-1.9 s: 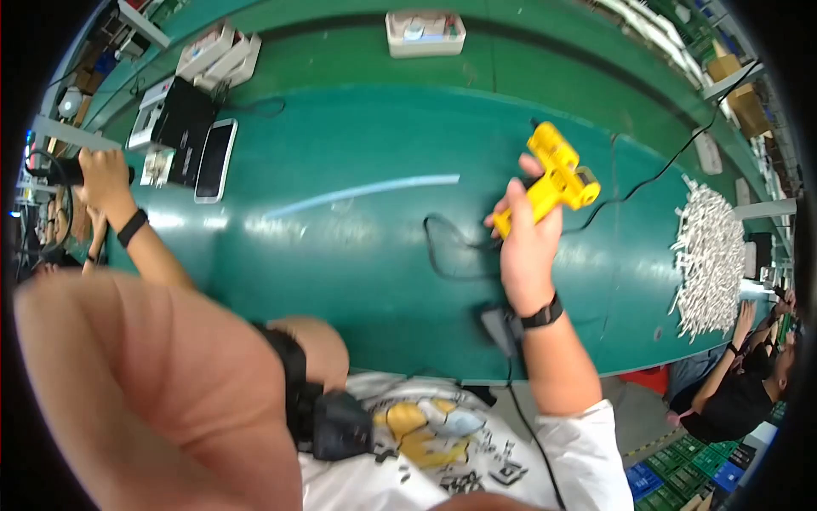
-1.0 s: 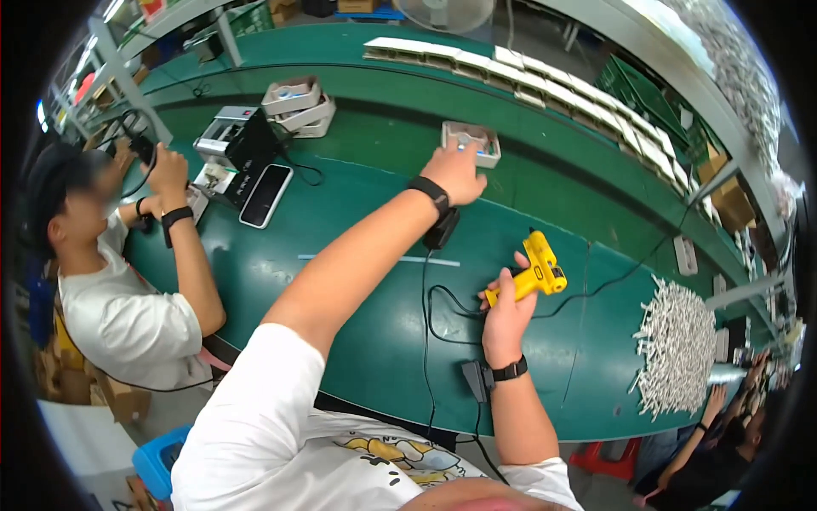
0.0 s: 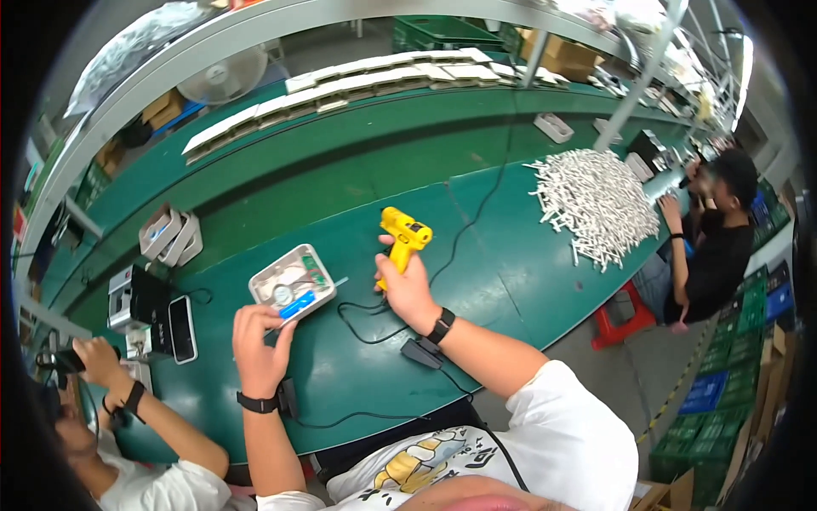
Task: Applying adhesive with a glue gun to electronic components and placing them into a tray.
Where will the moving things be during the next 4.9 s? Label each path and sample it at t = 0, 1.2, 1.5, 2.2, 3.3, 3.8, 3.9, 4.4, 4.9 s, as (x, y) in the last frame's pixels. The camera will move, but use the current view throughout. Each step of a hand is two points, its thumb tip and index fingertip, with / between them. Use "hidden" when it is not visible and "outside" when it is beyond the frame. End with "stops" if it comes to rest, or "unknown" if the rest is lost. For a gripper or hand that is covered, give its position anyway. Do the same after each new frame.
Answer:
yellow hot glue gun: (405, 234) (406, 228) (409, 227) (402, 227) (400, 229) (389, 326) (393, 354) (354, 408) (371, 397)
white plastic housing with electronics: (292, 284) (298, 294) (290, 301) (305, 400) (317, 433) (315, 449) stops
blue cylindrical battery: (297, 304) (309, 308) (303, 315) (328, 408) (324, 409) (307, 411) (298, 398) (286, 404) (291, 406)
left hand: (290, 326)/(277, 328) (302, 327)/(287, 331) (298, 330)/(282, 335) (329, 423)/(312, 429) (308, 406)/(297, 404) (306, 430)/(295, 434) (307, 423)/(301, 429) (292, 426)/(288, 429) (299, 427)/(290, 433)
right hand: (381, 253)/(385, 237) (379, 248)/(381, 234) (387, 243)/(386, 234) (382, 245)/(378, 237) (382, 248)/(379, 235) (390, 351)/(375, 338) (393, 377)/(380, 364) (362, 428)/(358, 416) (378, 420)/(381, 413)

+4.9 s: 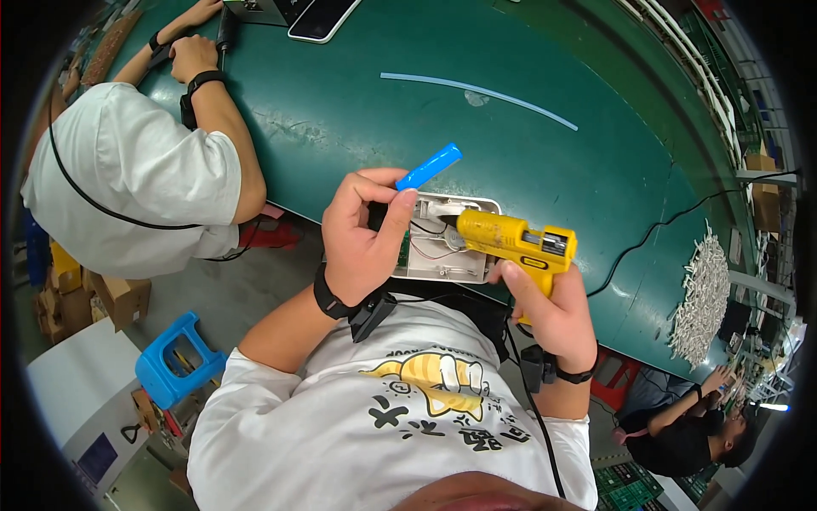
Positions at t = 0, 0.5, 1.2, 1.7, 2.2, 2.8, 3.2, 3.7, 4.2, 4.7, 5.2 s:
yellow hot glue gun: (517, 240) (549, 258) (546, 248) (553, 258) (558, 258) (507, 243) (537, 241) (642, 292) (638, 286) (638, 277) (637, 275)
white plastic housing with electronics: (447, 239) (447, 239) (447, 239) (444, 251) (449, 243) (444, 242) (478, 243) (651, 151) (738, 133) stops
stack of white plastic housings: outside outside outside outside outside outside outside outside (610, 18) (601, 15) (592, 18)
blue cylindrical battery: (429, 167) (461, 259) (452, 256) (450, 238) (457, 220) (447, 213) (504, 217) (653, 134) (744, 129) stops
left hand: (410, 196)/(393, 194) (431, 225)/(415, 222) (423, 223)/(411, 221) (427, 215)/(442, 197) (423, 213)/(443, 195) (402, 223)/(443, 193) (427, 256)/(439, 192) (597, 170)/(597, 94) (569, 56)/(534, 0) (579, 42)/outside (576, 37)/outside
right hand: (506, 268)/(501, 262) (534, 283)/(532, 273) (533, 271)/(526, 264) (540, 280)/(531, 278) (534, 285)/(530, 275) (489, 270)/(487, 261) (528, 264)/(513, 255) (632, 305)/(623, 289) (628, 296)/(617, 280) (629, 291)/(617, 276) (627, 287)/(615, 271)

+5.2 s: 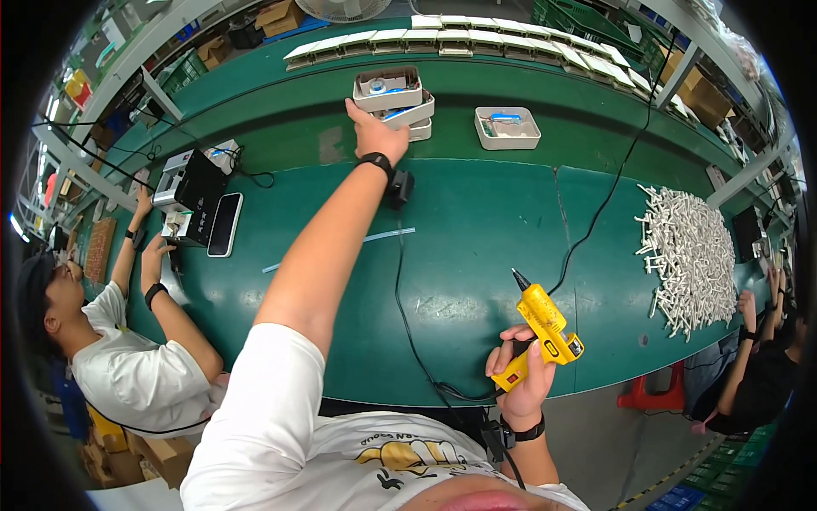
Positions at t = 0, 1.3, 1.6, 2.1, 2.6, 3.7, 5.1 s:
yellow hot glue gun: (546, 324) (548, 317) (555, 320) (558, 318) (556, 320) (511, 303) (436, 330)
stack of white plastic housings: (397, 110) (392, 105) (340, 157) (304, 192) (291, 206) stops
white plastic housing with electronics: (387, 88) (389, 85) (332, 136) (277, 178) (350, 346) (361, 346) (368, 351)
blue cylindrical battery: hidden (381, 89) (325, 137) (280, 177) (351, 324) (379, 317) (361, 304)
left hand: (413, 126)/(347, 99) (394, 137)/(344, 92) (341, 191)/(300, 134) (306, 212)/(246, 151) (364, 365)/(353, 285) (357, 326)/(355, 317) (339, 324)/(334, 307)
right hand: (539, 342)/(520, 334) (540, 333)/(522, 327) (547, 333)/(528, 325) (555, 328)/(535, 320) (551, 334)/(531, 324) (489, 329)/(494, 306) (426, 355)/(431, 359)

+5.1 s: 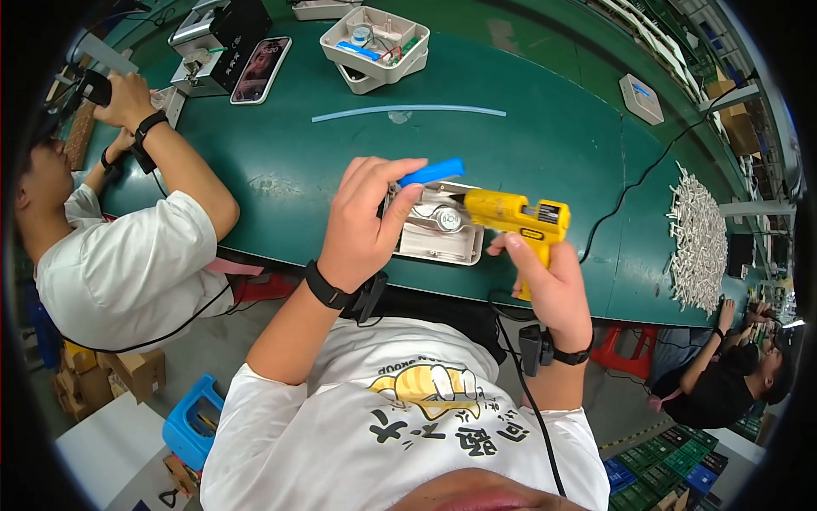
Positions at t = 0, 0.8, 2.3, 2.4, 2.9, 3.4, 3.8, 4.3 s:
yellow hot glue gun: (517, 215) (532, 233) (531, 227) (532, 231) (487, 218) (543, 214) stops
translucent glue stick: (408, 107) (408, 107) (408, 107) (408, 107) (408, 107) (412, 118) (381, 140) (374, 126)
white plastic housing with electronics: (437, 225) (437, 225) (434, 219) (433, 220) (432, 215) (427, 209) stops
blue cylindrical battery: (430, 172) (446, 199) (441, 195) (441, 196) (437, 190) (432, 185) stops
left hand: (414, 186)/(412, 165) (435, 206)/(425, 191) (420, 191)/(423, 180) (419, 191)/(423, 180) (401, 178)/(419, 170) (373, 123)/(374, 109) (344, 160)/(339, 151) (367, 141)/(359, 137)
right hand: (507, 238)/(499, 247) (522, 255)/(516, 265) (520, 251)/(517, 264) (519, 253)/(516, 263) (486, 241)/(479, 234) (539, 234)/(515, 231) (541, 232)/(515, 230) (537, 230)/(514, 223)

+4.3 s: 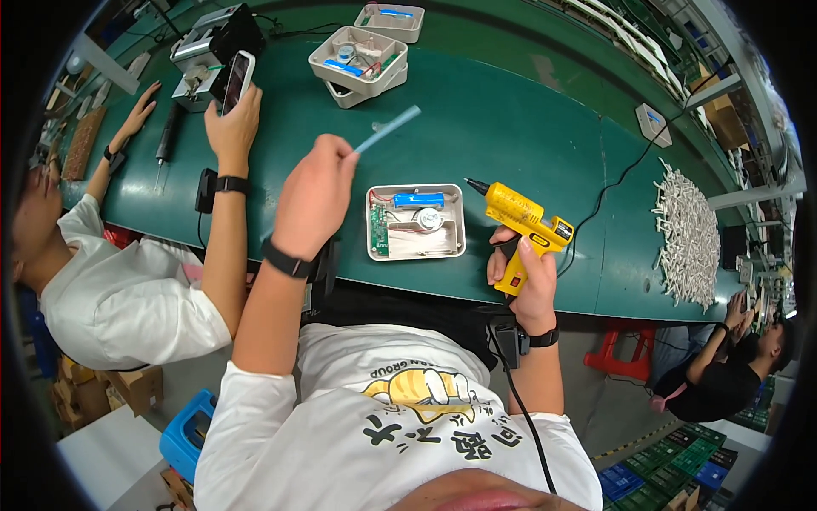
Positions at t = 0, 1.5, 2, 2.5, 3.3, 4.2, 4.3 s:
yellow hot glue gun: (527, 218) (526, 228) (554, 192) (522, 235) (489, 244) (561, 277) (564, 277)
translucent glue stick: (364, 146) (436, 306) (479, 292) (622, 289) (612, 319) stops
white plastic housing with electronics: (415, 222) (415, 222) (415, 222) (419, 227) (422, 234) (484, 193) (498, 187)
blue cylindrical battery: (419, 199) (419, 199) (419, 199) (420, 202) (422, 207) (486, 172) (500, 167)
left hand: (358, 162)/(350, 158) (402, 314)/(412, 341) (409, 285)/(413, 266) (397, 269)/(390, 224) (394, 269)/(390, 239) (459, 237)/(451, 194) (473, 229)/(465, 185)
right hand: (524, 239)/(502, 233) (491, 247)/(528, 219) (520, 206)/(546, 188) (504, 252)/(497, 237) (470, 261)/(475, 252) (538, 291)/(541, 262) (540, 289)/(543, 260)

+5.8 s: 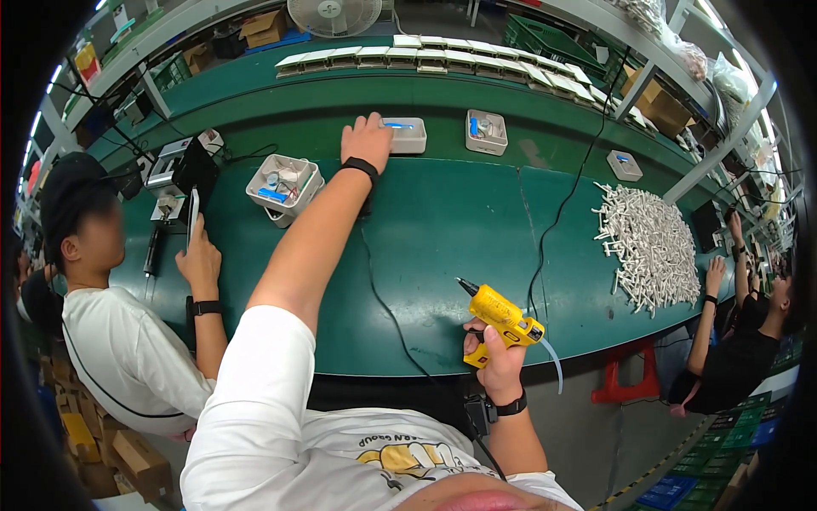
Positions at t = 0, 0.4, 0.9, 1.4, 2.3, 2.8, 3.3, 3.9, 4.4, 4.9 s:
yellow hot glue gun: (504, 319) (517, 315) (508, 310) (438, 308) (450, 302) (451, 303) (444, 294) (447, 305) (409, 310) (395, 302)
translucent glue stick: (557, 363) (554, 365) (551, 362) (540, 323) (568, 313) (565, 312) (556, 303) (556, 315) (524, 314) (512, 316)
white plastic housing with electronics: (401, 135) (403, 252) (365, 313) stops
blue cylindrical battery: (398, 125) (404, 235) (363, 293) (346, 273) (346, 285) (350, 291) (355, 292) (353, 290) (346, 288) (338, 291)
left hand: (386, 148)/(382, 139) (389, 277)/(380, 267) (349, 298)/(342, 296) (344, 290)/(340, 292) (352, 299)/(340, 301) (357, 303)/(345, 303) (352, 294)/(352, 287) (353, 296)/(360, 287) (344, 307)/(358, 281) (343, 306)/(358, 282)
right hand: (488, 326)/(479, 318) (503, 325)/(491, 320) (496, 320)/(485, 316) (428, 324)/(425, 315) (436, 319)/(439, 312) (437, 320)/(441, 314) (431, 310)/(436, 307) (433, 322)/(439, 314) (395, 330)/(401, 320) (385, 319)/(390, 311)

